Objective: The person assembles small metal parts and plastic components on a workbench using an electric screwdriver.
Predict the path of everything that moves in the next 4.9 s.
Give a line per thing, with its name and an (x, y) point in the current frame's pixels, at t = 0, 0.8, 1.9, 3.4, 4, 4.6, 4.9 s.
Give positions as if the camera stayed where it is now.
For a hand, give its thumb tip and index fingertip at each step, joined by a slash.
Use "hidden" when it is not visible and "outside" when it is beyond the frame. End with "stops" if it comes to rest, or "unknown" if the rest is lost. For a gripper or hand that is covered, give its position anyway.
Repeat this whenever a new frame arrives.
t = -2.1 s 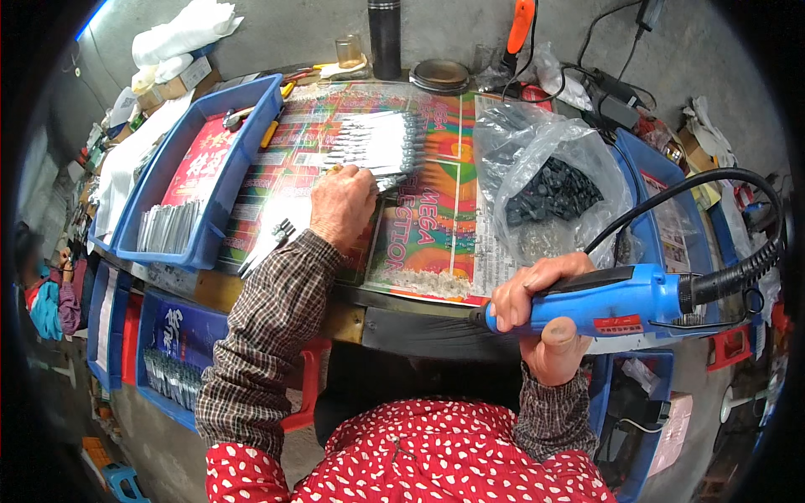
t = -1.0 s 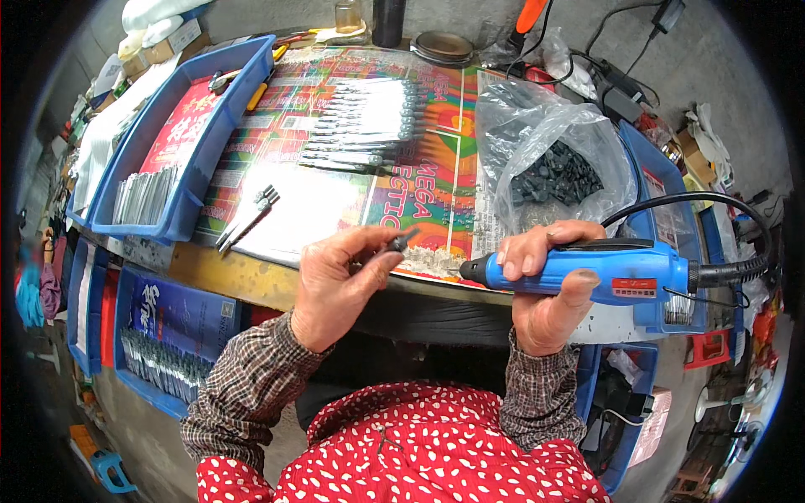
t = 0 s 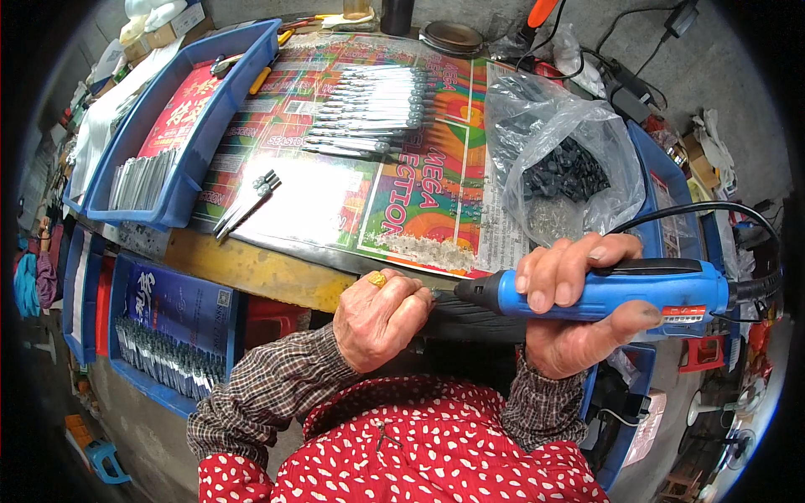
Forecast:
blue electric screwdriver: (601, 292) (603, 276) (598, 279) (593, 290) (599, 289) (601, 295) (602, 317)
left hand: (420, 303)/(423, 293) (417, 298)/(428, 287) (417, 308)/(428, 297) (421, 298)/(430, 279) (416, 301)/(429, 282) (418, 301)/(430, 283) (403, 306)/(407, 283)
right hand: (664, 330)/(602, 249) (650, 303)/(598, 231) (651, 319)/(594, 235) (659, 324)/(595, 245) (666, 325)/(606, 247) (663, 337)/(608, 251) (658, 378)/(610, 268)

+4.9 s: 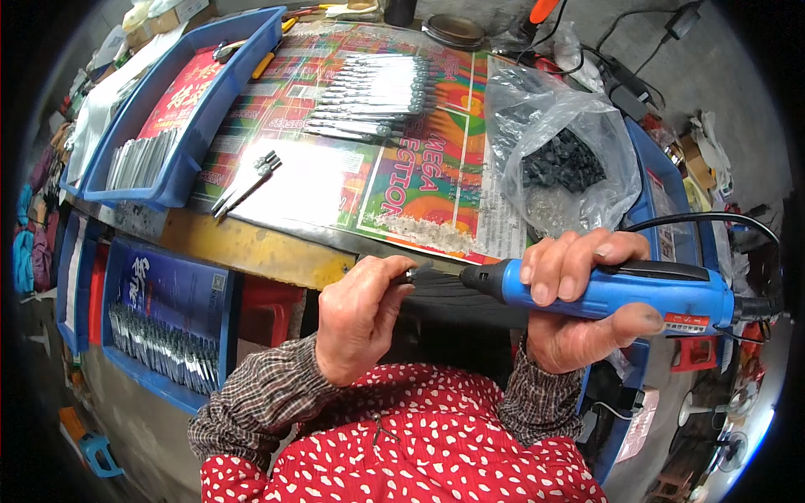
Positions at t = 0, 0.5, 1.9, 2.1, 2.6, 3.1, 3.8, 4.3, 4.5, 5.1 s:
blue electric screwdriver: (604, 292) (566, 335) (513, 352) (500, 353) (507, 350) (484, 348) (460, 340) (508, 343) (541, 349) (589, 303)
slim metal part with dark plastic head: (401, 278) (378, 316) (409, 312) (410, 312) (409, 312) (411, 311) (410, 312) (409, 313) (394, 323) (267, 196)
left hand: (403, 286)/(407, 262) (378, 322)/(386, 312) (408, 317)/(409, 325) (409, 318)/(411, 325) (410, 317)/(411, 325) (410, 316)/(411, 324) (412, 317)/(412, 326) (409, 320)/(412, 325) (396, 328)/(401, 319) (258, 202)/(258, 193)
right hand: (661, 350)/(610, 245) (594, 419)/(560, 277) (532, 455)/(489, 317) (513, 463)/(452, 317) (512, 460)/(458, 315) (519, 467)/(449, 308) (482, 463)/(421, 298) (516, 451)/(468, 312) (535, 450)/(495, 315) (566, 365)/(550, 255)

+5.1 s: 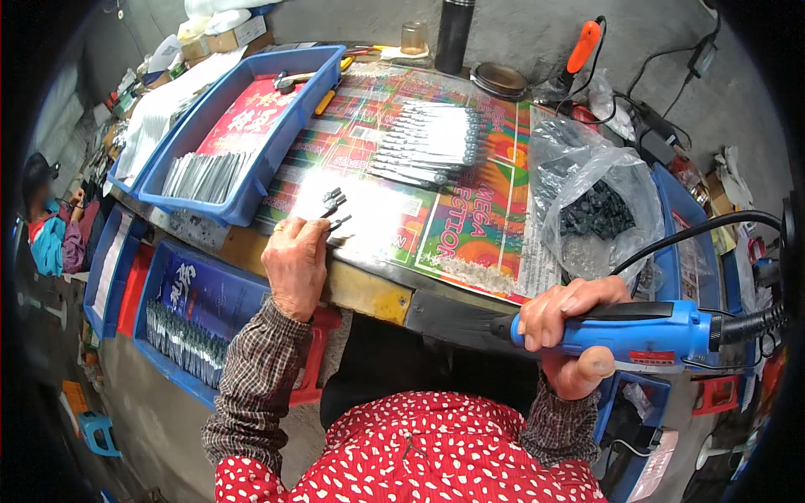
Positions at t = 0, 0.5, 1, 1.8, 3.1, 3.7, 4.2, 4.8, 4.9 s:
blue electric screwdriver: (609, 333) (611, 321) (619, 310) (629, 296) (611, 271) (611, 274) (620, 287) (620, 290) (627, 291)
slim metal part with dark plastic head: (331, 228) (308, 234) stops
slim metal part with dark plastic head: (407, 181) (407, 181) (407, 181) (440, 180) (460, 275) hidden hidden hidden hidden
left hand: (322, 232)/(324, 224) (392, 197)/(398, 186) (435, 184)/(437, 178) (429, 171)/(433, 163) (455, 284)/(464, 268) (463, 295)/(469, 289) (467, 292)/(467, 290) (469, 290)/(481, 275) (468, 290)/(481, 275)
right hand: (589, 382)/(581, 296) (593, 360)/(584, 289) (603, 342)/(589, 282) (628, 302)/(607, 263) (611, 267)/(598, 235) (639, 281)/(606, 241) (658, 311)/(619, 252) stops

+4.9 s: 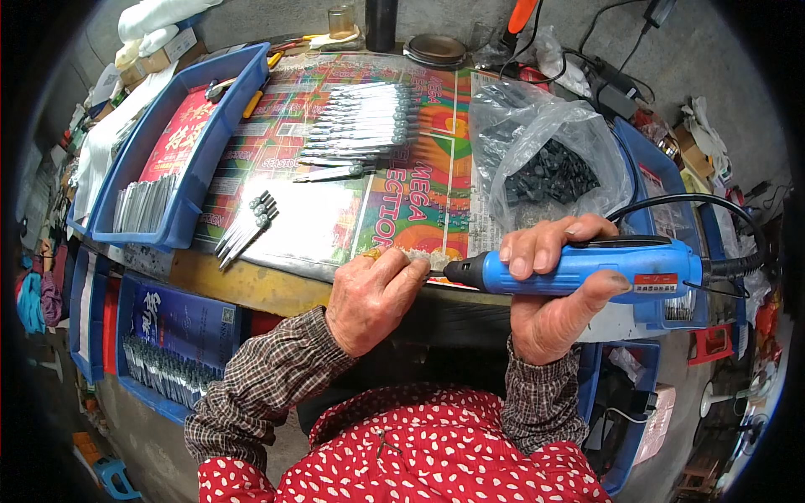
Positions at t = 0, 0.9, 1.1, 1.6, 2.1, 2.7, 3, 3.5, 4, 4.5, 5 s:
blue electric screwdriver: (587, 270) (584, 270) (585, 271) (586, 274) (591, 277) (598, 281) (592, 297) (548, 335) (512, 366) (510, 374) (494, 385)
slim metal part with dark plastic head: hidden hidden hidden hidden hidden (424, 278) (390, 294) (371, 334) (384, 344) (399, 340) (405, 334)
left hand: (414, 279)/(423, 262) (410, 284)/(425, 270) (409, 290)/(423, 274) (409, 287)/(423, 267) (410, 287)/(423, 272) (413, 289)/(418, 273) (387, 304)/(392, 290) (374, 343)/(379, 332) (388, 351)/(393, 345) (401, 344)/(404, 348) (405, 340)/(407, 347)

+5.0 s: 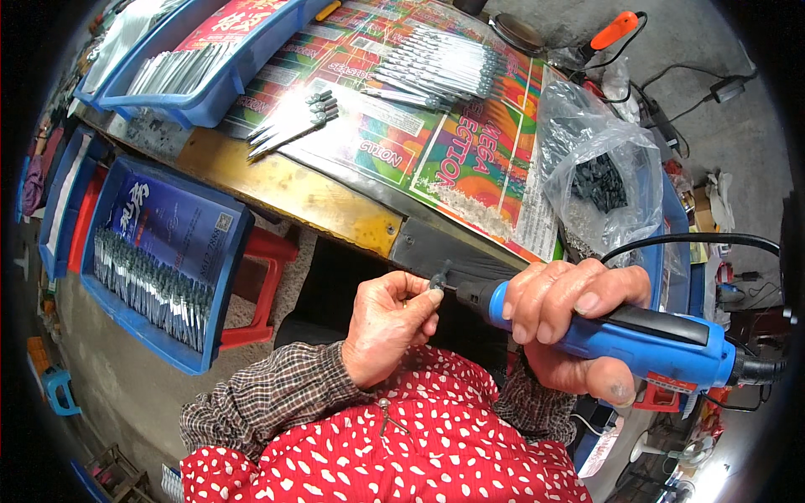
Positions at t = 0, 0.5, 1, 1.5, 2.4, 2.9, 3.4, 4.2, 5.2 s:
blue electric screwdriver: (604, 329) (599, 321) (600, 304) (589, 322) (595, 319) (619, 312) (613, 298) (611, 286) (607, 270)
slim metal part with dark plastic head: (436, 283) (437, 285) (439, 286) (438, 285) (438, 283) (381, 265) (295, 143) hidden hidden
small bunch of metal parts with dark heads: (291, 124) (291, 124) (291, 124) (291, 124) (291, 124) (291, 124) (306, 117) (343, 107) (371, 107)
left hand: (437, 289)/(435, 298) (439, 291)/(436, 299) (440, 292)/(438, 300) (441, 292)/(439, 300) (441, 290)/(438, 298) (388, 272)/(388, 265) (302, 146)/(297, 113) (343, 129)/(322, 109) (357, 121)/(351, 111)
right hand: (625, 418)/(593, 301) (625, 406)/(588, 290) (561, 415)/(553, 264) (588, 438)/(558, 279) (560, 419)/(557, 271) (618, 377)/(593, 266) (604, 338)/(585, 255) (616, 307)/(598, 244) (611, 286)/(596, 215)

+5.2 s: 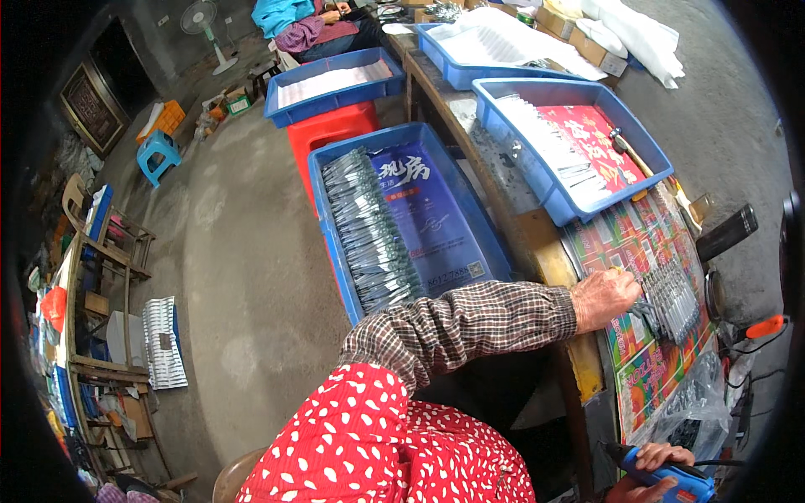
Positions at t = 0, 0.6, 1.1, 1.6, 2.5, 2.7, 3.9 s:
small bunch of metal parts with dark heads: (635, 306) (427, 239) (393, 268) (402, 301) (405, 302) (405, 302) hidden
left hand: (617, 302)/(620, 294) (429, 258)/(424, 252) (392, 283)/(391, 272) (400, 316)/(399, 300) (388, 297)/(389, 289) (400, 285)/(400, 280) (635, 316)/(644, 309)
right hand: (664, 483)/(682, 446) (676, 472)/(677, 448) (676, 472)/(677, 450) (678, 471)/(681, 448) (675, 475)/(678, 451) (674, 478)/(676, 451) (667, 487)/(665, 462)

